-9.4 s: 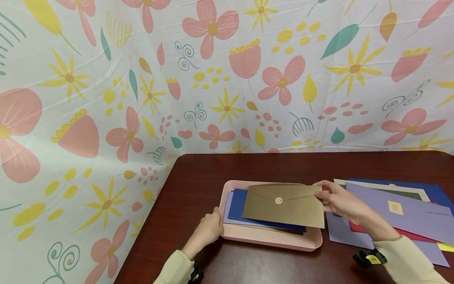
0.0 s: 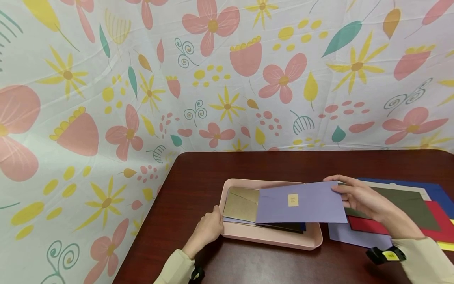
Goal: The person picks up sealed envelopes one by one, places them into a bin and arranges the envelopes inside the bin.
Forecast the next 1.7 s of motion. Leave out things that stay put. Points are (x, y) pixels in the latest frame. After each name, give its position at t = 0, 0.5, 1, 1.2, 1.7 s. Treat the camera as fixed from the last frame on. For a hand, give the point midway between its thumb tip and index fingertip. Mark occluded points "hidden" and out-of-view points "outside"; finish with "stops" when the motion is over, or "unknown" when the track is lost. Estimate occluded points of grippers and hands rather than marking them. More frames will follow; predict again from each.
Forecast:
lavender envelope with square sticker: (301, 204) (291, 205) (276, 206) (271, 204) (265, 205)

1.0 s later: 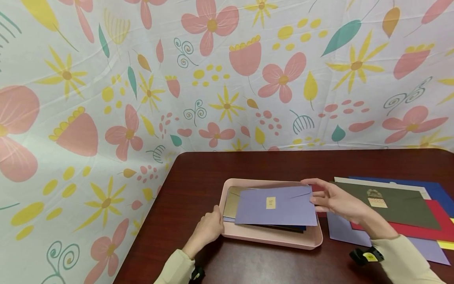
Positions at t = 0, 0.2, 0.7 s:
lavender envelope with square sticker: (276, 206) (271, 204) (265, 204)
right hand: (313, 190) (308, 191) (304, 194)

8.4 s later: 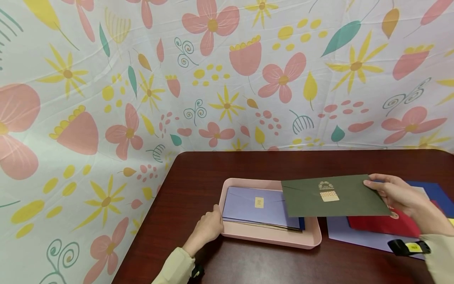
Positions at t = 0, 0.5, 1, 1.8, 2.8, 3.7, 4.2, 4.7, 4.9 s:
dark green envelope with gold emblem: hidden hidden hidden (307, 202) (293, 202) (282, 203) (274, 205) (264, 204) (264, 204)

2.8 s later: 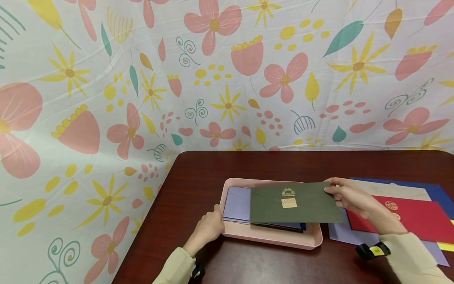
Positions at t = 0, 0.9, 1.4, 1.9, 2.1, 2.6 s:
dark green envelope with gold emblem: (294, 203) (283, 204) (275, 206) (265, 205) stops
right hand: (329, 188) (319, 190) (314, 193) (308, 193) (309, 193) (327, 183)

